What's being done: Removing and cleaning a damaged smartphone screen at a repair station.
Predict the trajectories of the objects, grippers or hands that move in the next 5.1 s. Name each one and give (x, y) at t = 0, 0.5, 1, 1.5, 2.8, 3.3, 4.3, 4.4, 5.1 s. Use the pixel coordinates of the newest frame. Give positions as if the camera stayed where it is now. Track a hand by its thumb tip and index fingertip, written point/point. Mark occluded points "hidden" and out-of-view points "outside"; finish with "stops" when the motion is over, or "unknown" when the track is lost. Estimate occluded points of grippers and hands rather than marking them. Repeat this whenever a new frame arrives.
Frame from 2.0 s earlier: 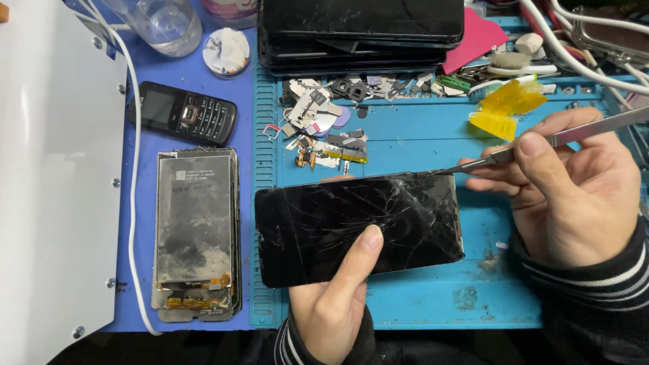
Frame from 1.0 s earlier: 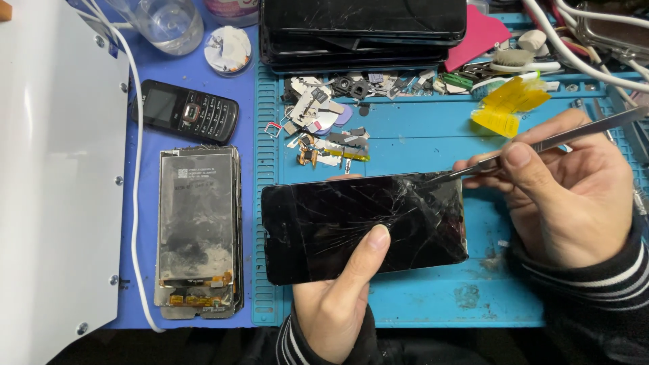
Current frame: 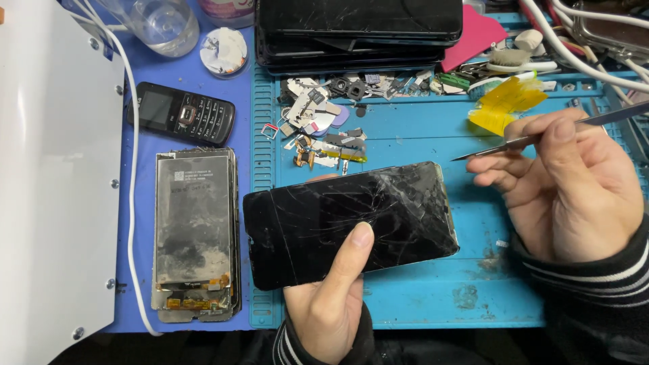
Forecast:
metal scalpel: (556, 132) (542, 137) (547, 138) (548, 139) (548, 142) (541, 142) (546, 142) (539, 142) (527, 145)
left hand: (369, 242)/(337, 177) (371, 243)/(336, 176) (373, 247)/(338, 179) (373, 245)/(343, 179) (376, 239)/(355, 190) (379, 241)/(352, 187) (373, 241)/(348, 177) (372, 241)/(349, 175) (376, 238)/(355, 179)
right hand: (567, 128)/(526, 130) (511, 156)/(515, 131) (506, 161)/(511, 146) (508, 162)/(511, 146) (508, 164)/(519, 146) (502, 166)/(508, 150) (504, 162)/(509, 152) (503, 163)/(504, 153) (496, 166)/(493, 160)

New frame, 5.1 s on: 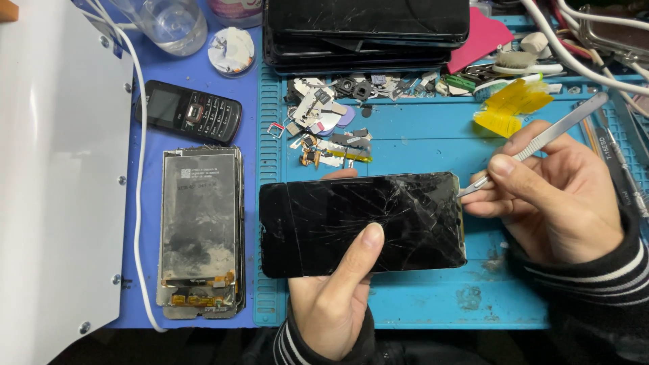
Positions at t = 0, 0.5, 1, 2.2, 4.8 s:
cracked black smartphone screen: (362, 225) (354, 236) (386, 243) (342, 228) (334, 216)
metal scalpel: (532, 147) (535, 145) (530, 148) (535, 146) (522, 173)
left hand: (380, 238)/(359, 180) (386, 243)/(356, 191) (404, 256)/(396, 228) (367, 234)/(338, 177) (354, 224)/(313, 172)
right hand: (500, 167)/(497, 161) (502, 167)/(502, 155) (497, 169)/(499, 158) (503, 170)/(506, 151) (476, 193)/(473, 195)

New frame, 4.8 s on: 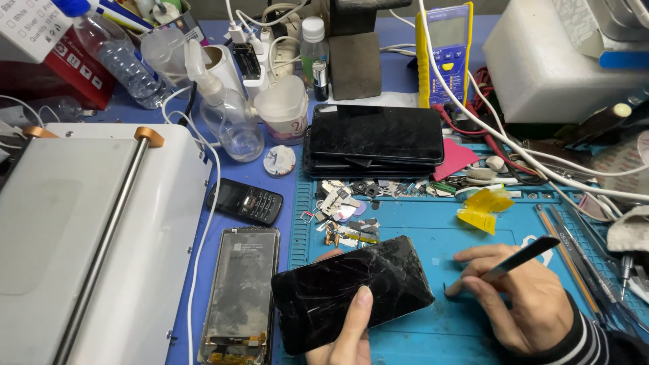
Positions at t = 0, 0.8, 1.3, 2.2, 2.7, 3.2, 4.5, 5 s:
metal scalpel: (502, 268) (563, 242) (531, 232) (515, 237) (511, 237) (517, 240) (514, 230) (505, 236)
left hand: (369, 301)/(338, 257) (372, 303)/(345, 256) (376, 298)/(351, 254) (378, 295)/(355, 249) (381, 298)/(355, 253) (378, 295)/(354, 252) (365, 292)/(333, 250) (365, 293)/(331, 250)
right hand: (468, 282)/(466, 283) (515, 256)/(513, 249) (490, 233)/(496, 225) (485, 247)/(496, 236) (485, 250)/(494, 236) (489, 253)/(501, 239) (481, 247)/(490, 235) (475, 252)/(482, 239)

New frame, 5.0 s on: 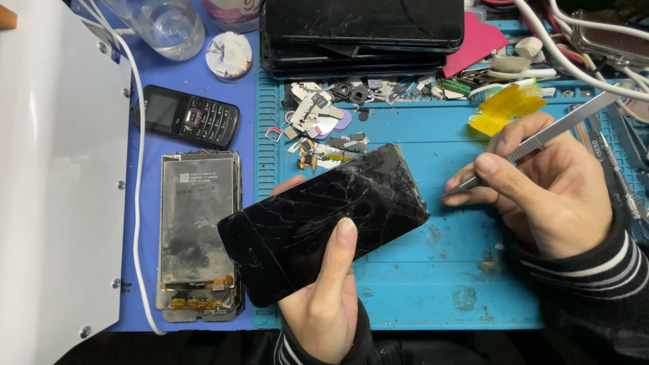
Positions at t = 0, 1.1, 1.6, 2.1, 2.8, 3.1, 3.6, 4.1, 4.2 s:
cracked black smartphone screen: (323, 224) (339, 222) (343, 223) (339, 230) (340, 235) (338, 236) (345, 227) stops
metal scalpel: (530, 145) (540, 144) (540, 145) (538, 147) (537, 147) (542, 152) (529, 147) (522, 146) (518, 149)
left hand: (349, 231)/(302, 177) (361, 237)/(323, 180) (366, 238)/(329, 182) (362, 238)/(322, 182) (370, 246)/(325, 189) (371, 246)/(324, 191) (369, 238)/(332, 179) (367, 236)/(330, 174) (367, 236)/(330, 172)
right hand: (488, 168)/(497, 151) (498, 159)/(500, 151) (495, 159)/(496, 153) (492, 163)/(493, 155) (492, 162)/(494, 156) (494, 167)/(504, 155) (489, 167)/(490, 157) (490, 167)/(486, 160) (488, 170)/(481, 162)

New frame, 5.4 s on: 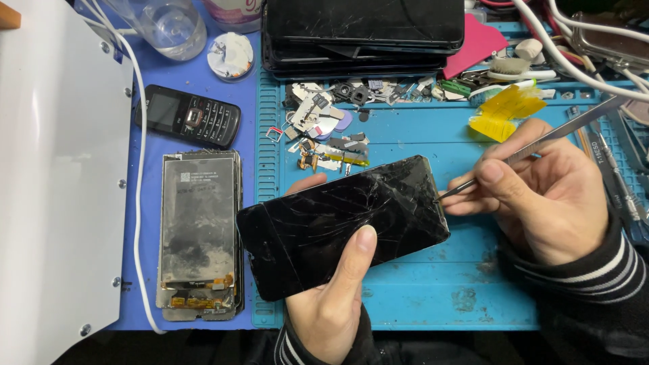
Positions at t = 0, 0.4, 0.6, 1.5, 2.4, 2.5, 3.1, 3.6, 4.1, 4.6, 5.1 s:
metal scalpel: (532, 148) (525, 152) (538, 145) (455, 264) (598, 251) (591, 246) (551, 187) (554, 157) (550, 146) (545, 151) (543, 154)
left hand: (368, 234)/(326, 176) (364, 233)/(324, 177) (362, 237)/(316, 178) (348, 237)/(300, 184) (352, 236)/(305, 182) (354, 235)/(305, 181) (378, 243)/(311, 174) (376, 244)/(310, 173) (376, 233)/(319, 169) (382, 235)/(324, 171) (382, 236)/(323, 171)
right hand: (491, 169)/(490, 162) (489, 173)/(489, 164) (502, 160)/(500, 155) (434, 231)/(438, 217) outside/(464, 186) outside/(483, 192) (489, 170)/(475, 156) (502, 159)/(479, 153) (504, 159)/(507, 149) (503, 163)/(511, 155) (501, 164)/(513, 153)

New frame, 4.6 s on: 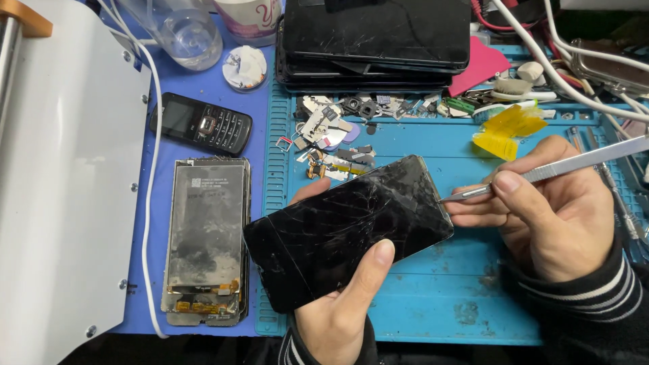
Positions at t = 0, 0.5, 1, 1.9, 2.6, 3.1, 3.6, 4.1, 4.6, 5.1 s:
cracked black smartphone screen: (349, 233) (348, 233) (350, 236) (351, 237) (353, 248) (359, 247) stops
metal scalpel: (546, 171) (544, 174) (545, 175) (546, 173) (536, 178) (535, 175) (533, 173) stops
left hand: (384, 250)/(328, 185) (384, 251)/(327, 185) (385, 257)/(329, 187) (387, 258)/(332, 189) (387, 259)/(338, 199) (388, 262)/(342, 199) (388, 265)/(343, 199) (393, 261)/(348, 195) (393, 266)/(350, 197) (394, 267)/(353, 198)
right hand: (504, 182)/(512, 174) (502, 182)/(514, 172) (510, 180)/(524, 170) (508, 183)/(522, 170) (501, 190)/(495, 183) (503, 188)/(493, 182) (502, 186)/(493, 180) (498, 187)/(489, 181) stops

